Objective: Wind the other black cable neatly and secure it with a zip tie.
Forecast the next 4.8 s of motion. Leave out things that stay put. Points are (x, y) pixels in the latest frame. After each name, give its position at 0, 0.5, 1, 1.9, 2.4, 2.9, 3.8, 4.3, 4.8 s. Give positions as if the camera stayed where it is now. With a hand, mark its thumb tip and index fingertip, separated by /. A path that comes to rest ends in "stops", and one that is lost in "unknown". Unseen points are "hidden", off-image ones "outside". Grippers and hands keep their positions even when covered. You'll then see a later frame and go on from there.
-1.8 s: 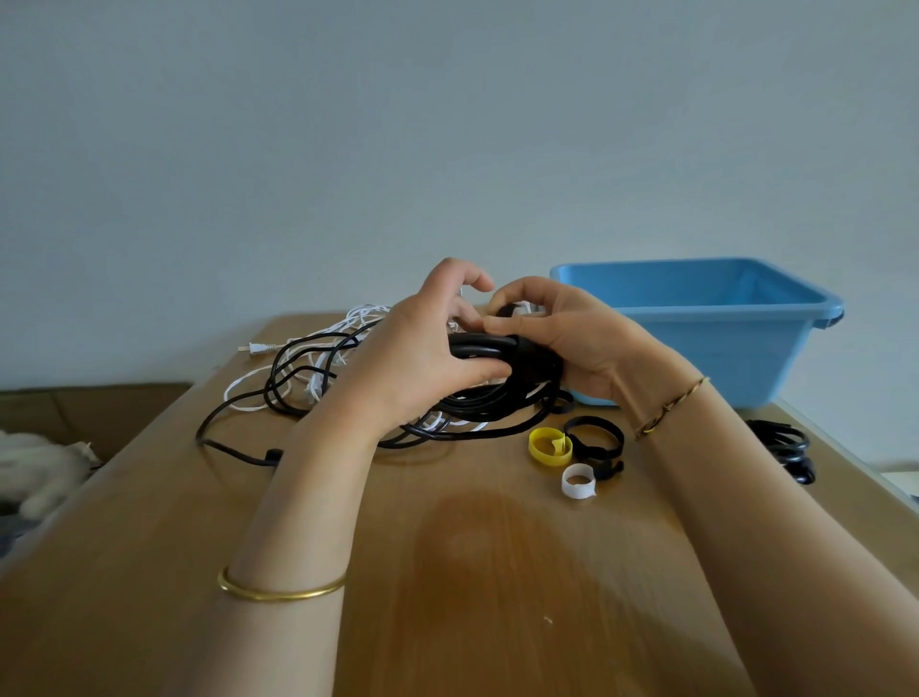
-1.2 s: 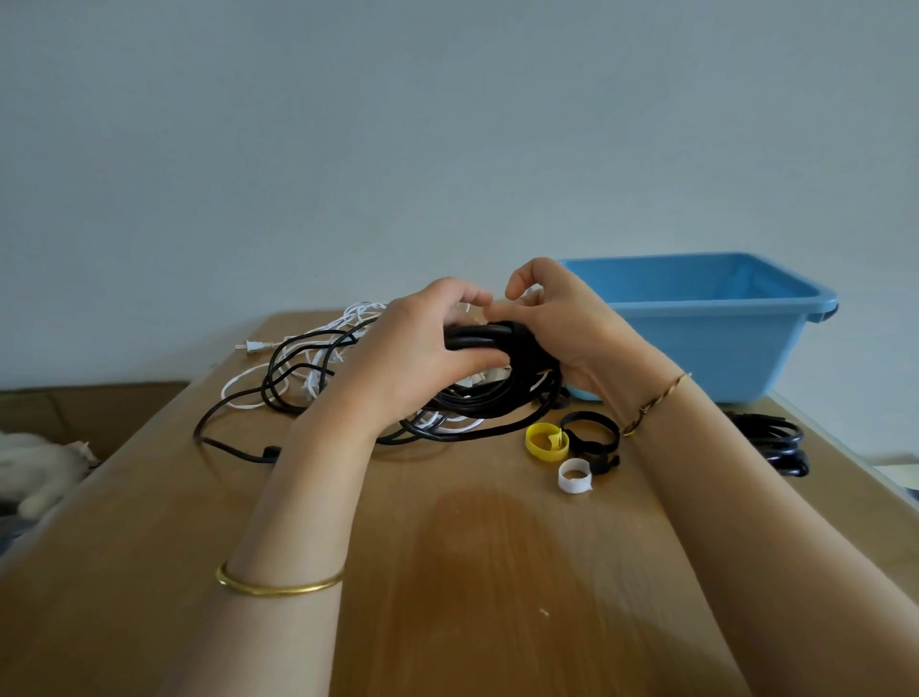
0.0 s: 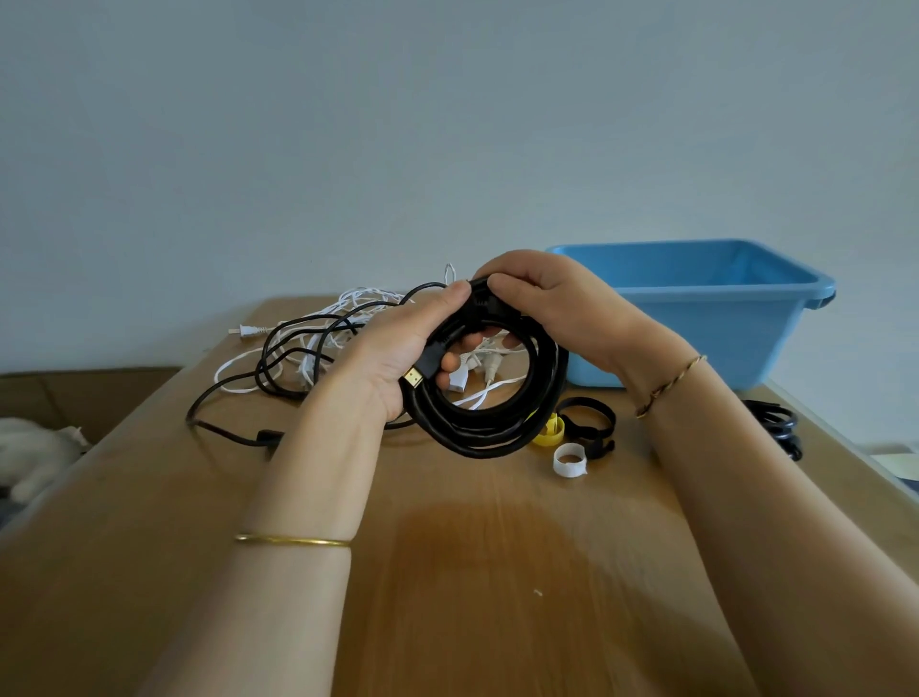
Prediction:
thick black coiled HDMI cable: (485, 369) (715, 433) hidden (704, 392) stops
thin black USB cable: (280, 366) (280, 366) (280, 366) (338, 374) (326, 354) (274, 293) (292, 380) (290, 369) (272, 342)
left hand: (474, 284)/(478, 315) (582, 316)/(601, 347) (731, 432)/(708, 464) (329, 397)/(315, 380) (245, 341)/(258, 328) (24, 35)/outside (286, 422)/(300, 437) (330, 440)/(319, 432) (292, 340)/(287, 339)
right hand: (492, 276)/(467, 286) (595, 328)/(597, 306) (756, 482)/(762, 436) (432, 371)/(436, 378) (376, 270)/(368, 270) outside/(285, 41) (316, 427)/(365, 431) (379, 330)/(400, 338) (381, 221)/(387, 246)

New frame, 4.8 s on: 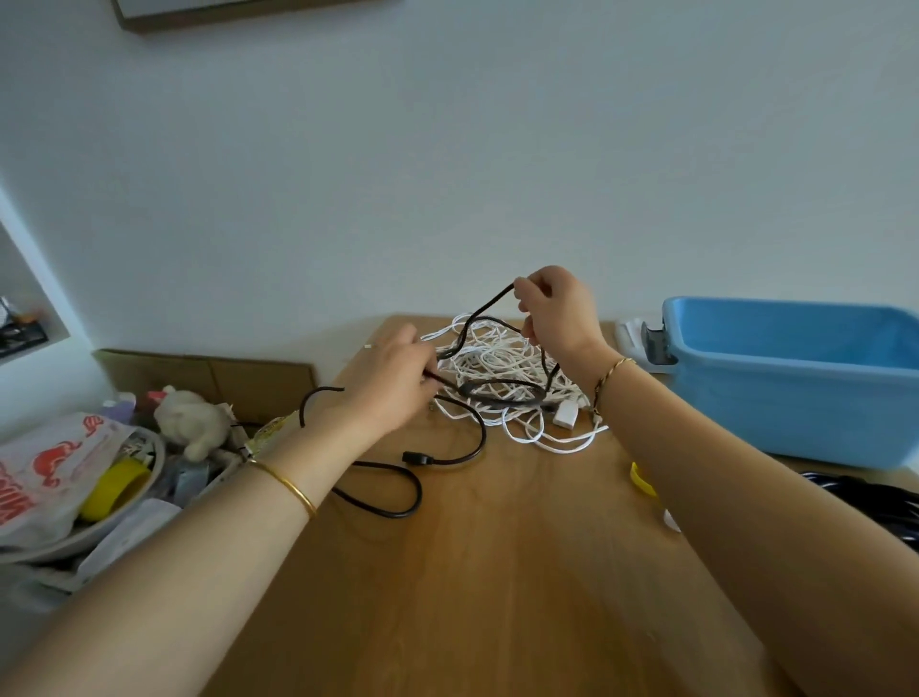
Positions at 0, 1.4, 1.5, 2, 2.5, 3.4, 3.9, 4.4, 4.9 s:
thin black USB cable: (445, 388) (437, 380) (436, 379) (434, 399) (471, 386) (473, 388) (484, 377) (477, 386) (480, 321)
left hand: (436, 372)/(432, 371) (438, 266)/(445, 291) (453, 272)/(485, 334) (479, 274)/(489, 305) (475, 258)/(502, 243) (475, 257)/(488, 228) (509, 238)/(560, 260) (456, 232)/(469, 238) (489, 229)/(548, 250)
right hand: (523, 279)/(524, 299) (531, 226)/(511, 244) (546, 211)/(528, 225) (477, 267)/(470, 279) (530, 301)/(516, 320) (525, 316)/(526, 324) (556, 256)/(539, 249) (488, 325)/(494, 345) (540, 262)/(522, 265)

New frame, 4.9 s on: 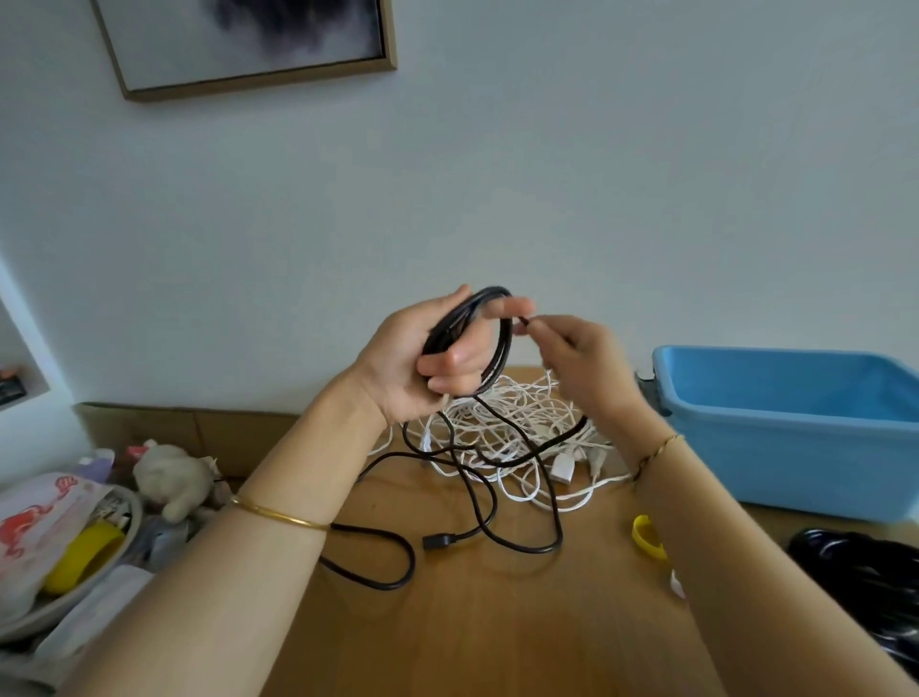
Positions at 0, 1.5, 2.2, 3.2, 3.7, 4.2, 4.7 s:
thin black USB cable: (474, 388) (463, 323) (473, 330) (416, 302) (459, 345) (423, 288) (400, 296)
left hand: (480, 295)/(540, 315) (456, 267)/(507, 265) (482, 319)/(478, 348) (436, 284)/(441, 313) (497, 310)/(516, 367) (406, 228)/(463, 228) (396, 247)/(395, 265)
right hand: (532, 321)/(513, 324) (506, 355)/(481, 346) (517, 309)/(513, 299) (458, 404)/(473, 424) (542, 294)/(524, 294) (483, 385)/(486, 388) (520, 418)/(481, 417)

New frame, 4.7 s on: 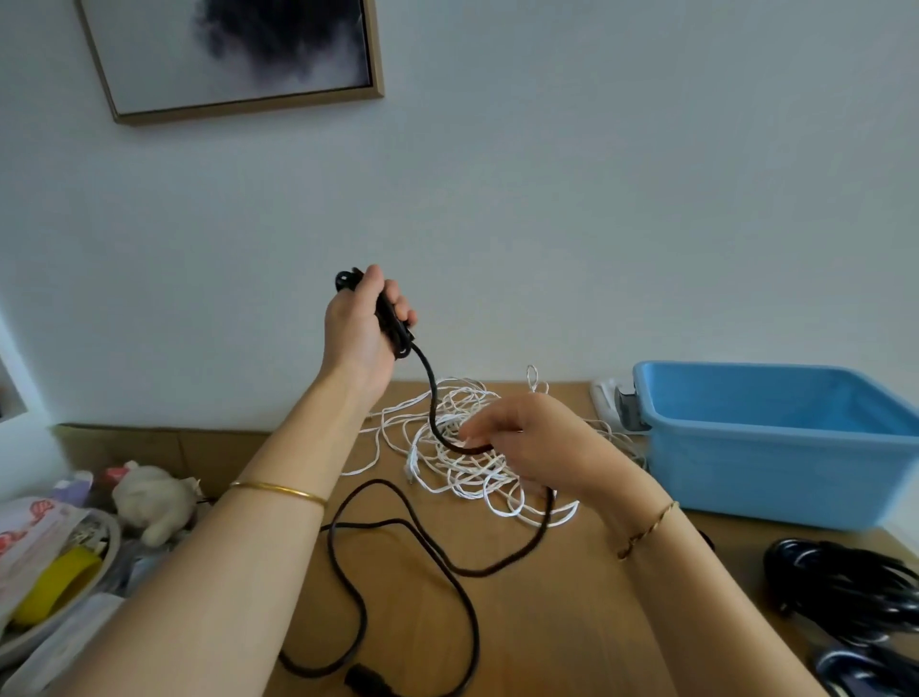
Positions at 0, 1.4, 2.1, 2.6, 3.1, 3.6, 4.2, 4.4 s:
thin black USB cable: (385, 316) (433, 344) (450, 396) (438, 355) (438, 389) (447, 386) (407, 350) (423, 353)
left hand: (380, 269)/(379, 287) (456, 336)/(451, 353) (479, 342)/(513, 391) (424, 289)/(444, 308) (472, 390)/(445, 425) (454, 331)/(503, 374) (410, 301)/(426, 333) (455, 345)/(439, 374)
right hand: (502, 435)/(464, 434) (483, 401)/(478, 396) (512, 348)/(506, 375) (461, 443)/(445, 452) (496, 389)/(501, 393) (518, 381)/(499, 376) (440, 457)/(442, 483) (441, 433)/(453, 459)

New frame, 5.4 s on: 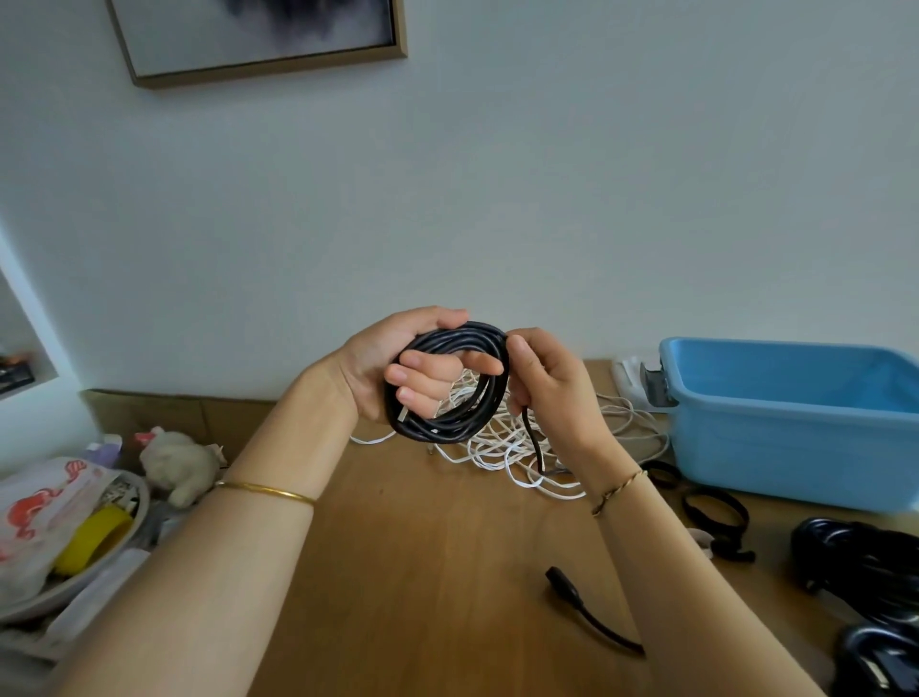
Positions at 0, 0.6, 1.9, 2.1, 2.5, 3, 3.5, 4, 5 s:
thin black USB cable: (448, 381) (439, 307) (439, 318) (444, 338) (496, 398) (554, 494) (573, 539) (540, 515) (503, 432)
yellow cable tie: (674, 519) (674, 519) (674, 519) (674, 519) (674, 519) (674, 519) (674, 519) (645, 518) (530, 471)
left hand: (478, 327)/(507, 380) (456, 258)/(454, 275) (414, 254)/(462, 274) (443, 277)/(466, 306) (495, 300)/(515, 378) (549, 382)/(574, 452) (593, 470)/(598, 498) (541, 463)/(545, 470) (493, 382)/(496, 404)
right hand: (511, 337)/(493, 353) (455, 433)/(466, 454) (475, 420)/(481, 436) (475, 404)/(485, 415) (483, 356)/(502, 348) (557, 414)/(567, 430) (596, 459)/(602, 478) (648, 503)/(633, 475) (541, 420)/(516, 422)

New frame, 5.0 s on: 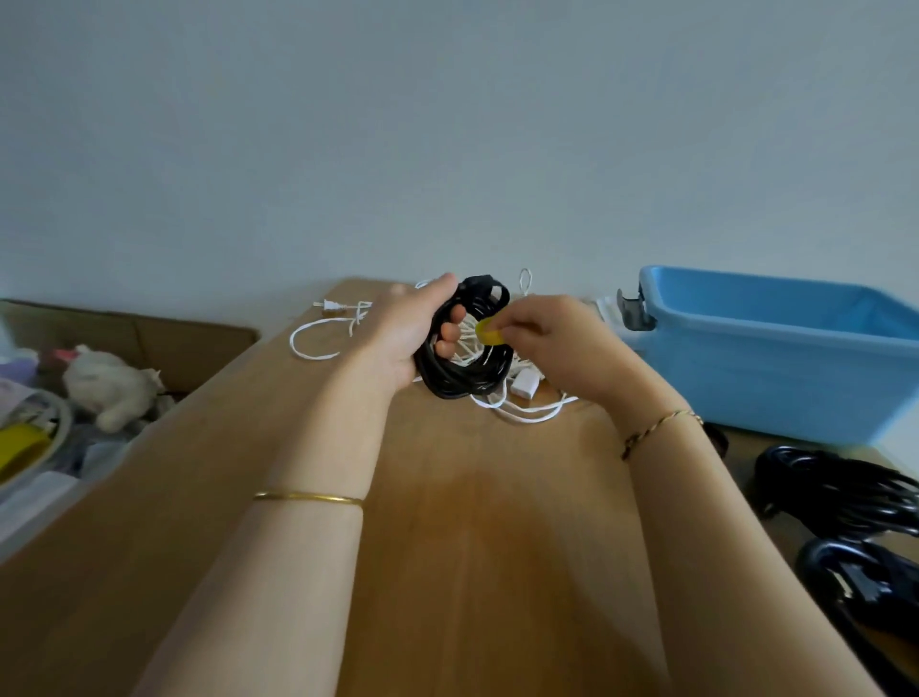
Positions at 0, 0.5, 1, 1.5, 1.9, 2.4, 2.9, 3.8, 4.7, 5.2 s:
thin black USB cable: (464, 338) (514, 365) (515, 377) (519, 378) (510, 371) (498, 349) (498, 352) (475, 351) (479, 354) (503, 378)
yellow cable tie: (490, 332) (550, 344) (609, 401) (631, 395) (539, 349) (533, 311) (528, 275) (471, 282) (501, 303) (536, 312)
left hand: (457, 282)/(458, 304) (510, 310)/(515, 329) (515, 318)/(517, 339) (519, 318)/(522, 338) (509, 312)/(512, 334) (502, 283)/(505, 317) (514, 286)/(519, 307) (468, 289)/(484, 303) (475, 288)/(479, 317) (515, 312)/(515, 323)
right hand: (507, 325)/(480, 328) (561, 326)/(551, 337) (621, 372)/(618, 387) (641, 356)/(640, 376) (560, 338)/(549, 354) (527, 339)/(525, 337) (544, 319)/(541, 335) (493, 308)/(489, 286) (494, 316)/(505, 308) (530, 297)/(535, 303)

